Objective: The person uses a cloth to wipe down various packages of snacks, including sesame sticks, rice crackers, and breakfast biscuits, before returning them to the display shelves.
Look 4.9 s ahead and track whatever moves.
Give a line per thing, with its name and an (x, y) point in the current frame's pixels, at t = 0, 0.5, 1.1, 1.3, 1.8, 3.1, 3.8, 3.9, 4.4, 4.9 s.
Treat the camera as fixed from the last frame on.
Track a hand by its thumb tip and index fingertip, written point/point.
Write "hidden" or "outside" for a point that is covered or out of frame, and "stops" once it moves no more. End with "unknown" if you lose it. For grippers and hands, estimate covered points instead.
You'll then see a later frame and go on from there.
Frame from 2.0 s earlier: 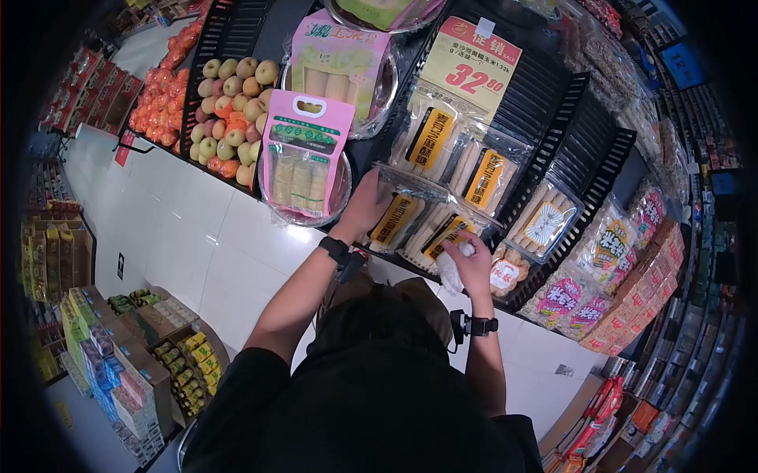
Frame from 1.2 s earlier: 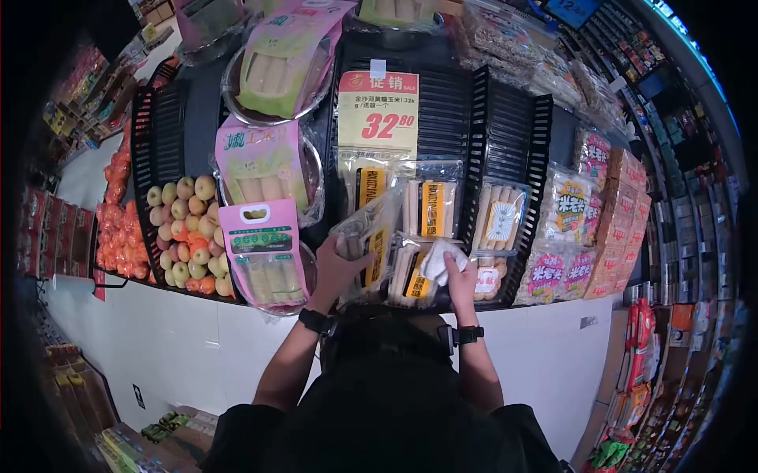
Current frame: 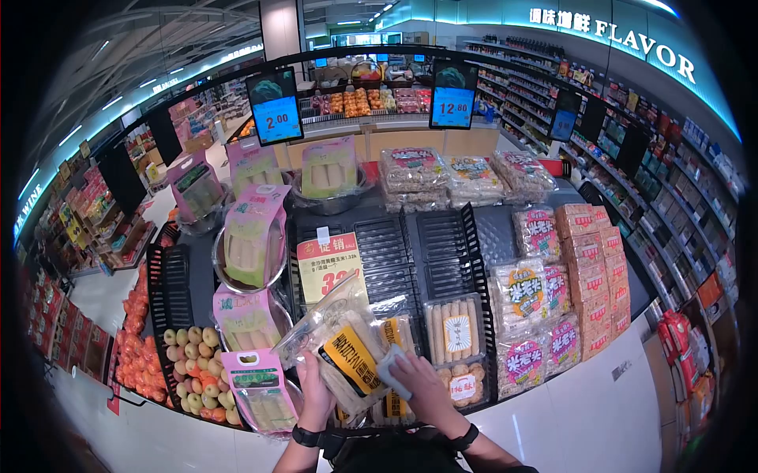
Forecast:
white cloth: (393, 371) (380, 377) (360, 386) (382, 345) (379, 328) (311, 392) (371, 363) (347, 376) (367, 373) (367, 388)
sesame stick pack with yellow label: (343, 352) (369, 367) (322, 330) (361, 348) (369, 356) (327, 360) (314, 352) (303, 351) (341, 383) (338, 376)
left hand: (303, 350)/(320, 336) (330, 349)/(325, 334) (300, 359)/(335, 338) (317, 358)/(352, 345) (351, 380)/(373, 372) (296, 383)/(320, 375) (294, 366)/(289, 349) (289, 357)/(288, 348) (333, 371)/(330, 353) (313, 361)/(304, 345)
right hand: (404, 390)/(391, 368) (393, 396)/(386, 377) (367, 406)/(347, 391) (378, 363)/(383, 327) (371, 352)/(379, 311) (329, 416)/(295, 399) (353, 375)/(347, 354) (339, 386)/(337, 360) (346, 378)/(347, 347) (352, 390)/(344, 375)

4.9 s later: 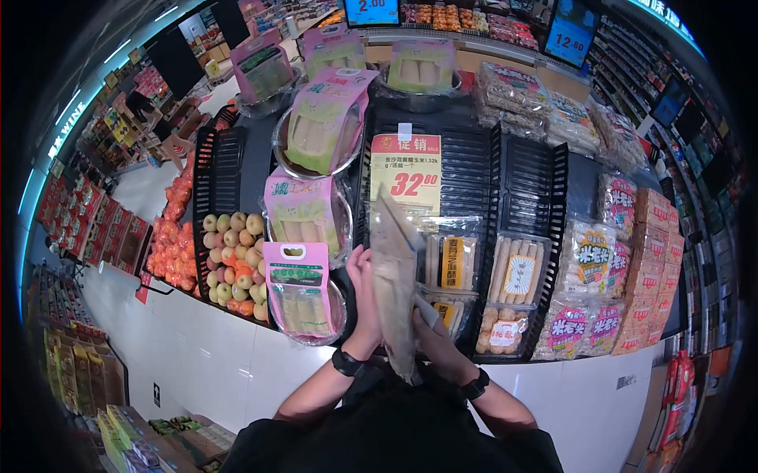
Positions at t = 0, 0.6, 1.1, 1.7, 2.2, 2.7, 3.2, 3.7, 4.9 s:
white cloth: (428, 312) (457, 287) (488, 258) (460, 283) (433, 307) (467, 333) (474, 377) (481, 387) (399, 256)
sesame stick pack with yellow label: (394, 290) (452, 278) (450, 285) (422, 277) (396, 261) (377, 276) (382, 312) stops
sesame stick pack with yellow label: (445, 317) (445, 317) (445, 317) (445, 317) (445, 317) (445, 317) (445, 317) (439, 321) (411, 267)
left hand: (375, 268)/(366, 247) (451, 340)/(423, 265) (446, 335)/(435, 268) (396, 281)/(395, 262) (385, 258)/(405, 254) (379, 279)/(356, 267) (382, 311)/(370, 285) (429, 332)/(417, 325) (394, 292)/(392, 273)
right hand: (411, 311)/(403, 291) (440, 282)/(420, 269) (472, 277)/(451, 274) (451, 291)/(436, 287) (421, 311)/(413, 287) (475, 327)/(471, 325) (474, 369)/(475, 368) (483, 380)/(487, 381) (407, 281)/(395, 244)

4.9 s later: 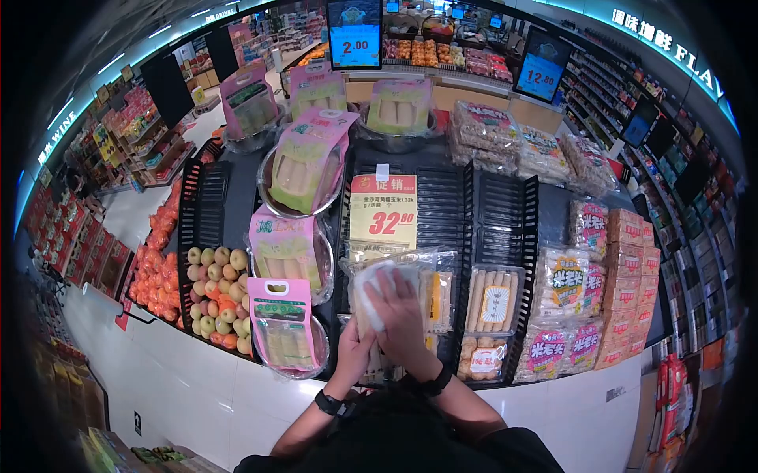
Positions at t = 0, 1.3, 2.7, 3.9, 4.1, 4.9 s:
white cloth: (379, 292) (359, 356) hidden (448, 367) (458, 381) (517, 355)
sesame stick pack with yellow label: (391, 302) (348, 294) (433, 337) (415, 356) stops
left hand: (375, 325)/(373, 308) (334, 315)/(371, 305) (437, 344)/(410, 301) (394, 345)/(393, 344) (393, 354)/(391, 359) (476, 360)/(481, 344)
right hand: (387, 315)/(375, 281) (375, 383)/(347, 366) (449, 313)/(433, 305) (459, 362)/(453, 359) (472, 376)/(467, 373) (525, 354)/(525, 352)

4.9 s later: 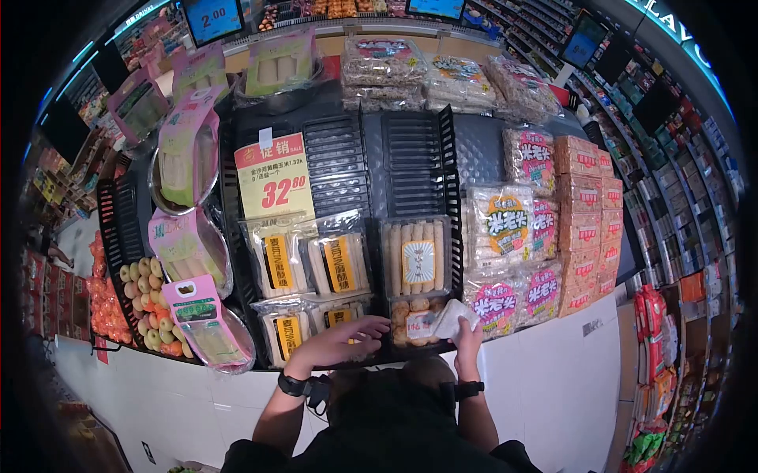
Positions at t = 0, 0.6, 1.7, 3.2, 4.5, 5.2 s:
white cloth: (454, 319) (476, 295) (483, 226) (460, 287) (463, 278) (443, 284)
clear box of biscuit rolls: (417, 257) (424, 258) (416, 271) (454, 242) (452, 235) (434, 233)
left hand: (378, 346)/(387, 323) (423, 237)/(409, 215) (390, 298)/(383, 281) (426, 272)/(418, 259) (423, 267)/(407, 254) (410, 266)/(387, 249)
right hand: (463, 318)/(463, 315) (478, 292)/(475, 287) (485, 254)/(487, 221) (474, 312)/(454, 290) (472, 304)/(452, 282) (458, 308)/(434, 289)

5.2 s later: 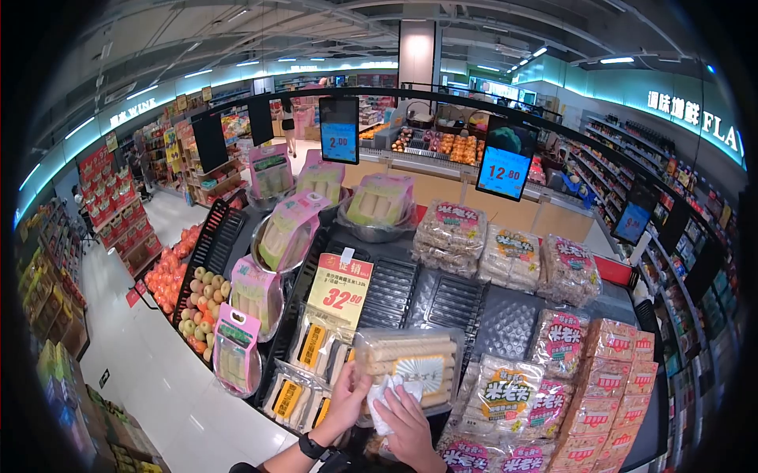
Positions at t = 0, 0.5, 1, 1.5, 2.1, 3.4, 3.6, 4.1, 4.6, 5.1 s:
white cloth: (390, 402) (419, 381) (405, 401) (404, 418) (398, 426) (423, 451) (426, 443) (433, 420) (430, 424) (435, 463)
clear box of biscuit rolls: (410, 370) (394, 404) (360, 357) (393, 363) (406, 335) (394, 428) (403, 412) (423, 384) (415, 392) (419, 394)
left hand: (372, 378)/(369, 363) (373, 415)/(360, 387) (311, 371)/(309, 358) (347, 378)/(343, 366) (375, 378)/(356, 358) (381, 444)/(386, 411) (391, 423)/(398, 392) (410, 369)/(433, 357) (392, 435)/(402, 417) (393, 445)/(404, 423)
right hand: (394, 424)/(380, 400) (415, 402)/(414, 375) (408, 415)/(395, 391) (394, 435)/(388, 412) (394, 418)/(394, 405) (417, 444)/(428, 426) (428, 432)/(433, 429) (442, 397)/(445, 401) (438, 400)/(451, 391) (438, 445)/(443, 438)

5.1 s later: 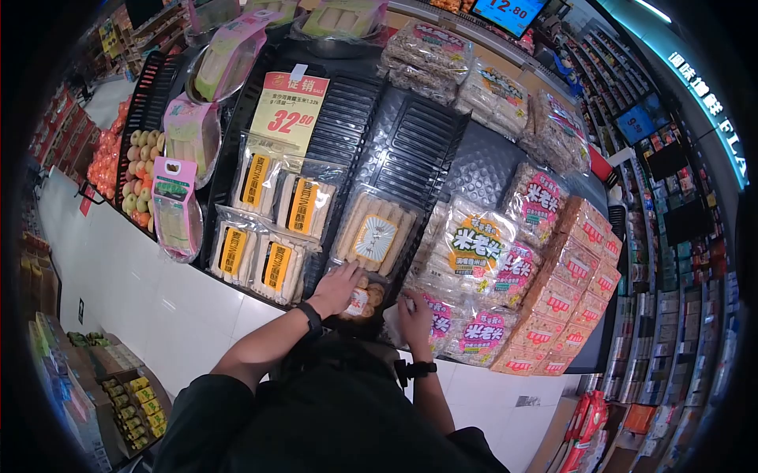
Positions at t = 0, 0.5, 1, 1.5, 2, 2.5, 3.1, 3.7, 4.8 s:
white cloth: (397, 323) (462, 324) (471, 306) (466, 343) (422, 374) outside outside outside outside
rice cracker bag with yellow and green label: (474, 246) (474, 246) (475, 246) (467, 274) (325, 390) (306, 470) (448, 467) (493, 444) (484, 456)
left hand: (350, 298)/(361, 270) (375, 300)/(383, 271) (448, 279)/(432, 252) (451, 302)/(439, 284) (320, 414)/(305, 398) outside/(294, 470) outside (454, 472)/(440, 448) outside/(434, 463)
right hand: (401, 299)/(406, 291) (479, 310)/(484, 309) (484, 287)/(486, 288) (482, 319)/(474, 321) (426, 373)/(430, 369) outside/(327, 470) outside outside outside

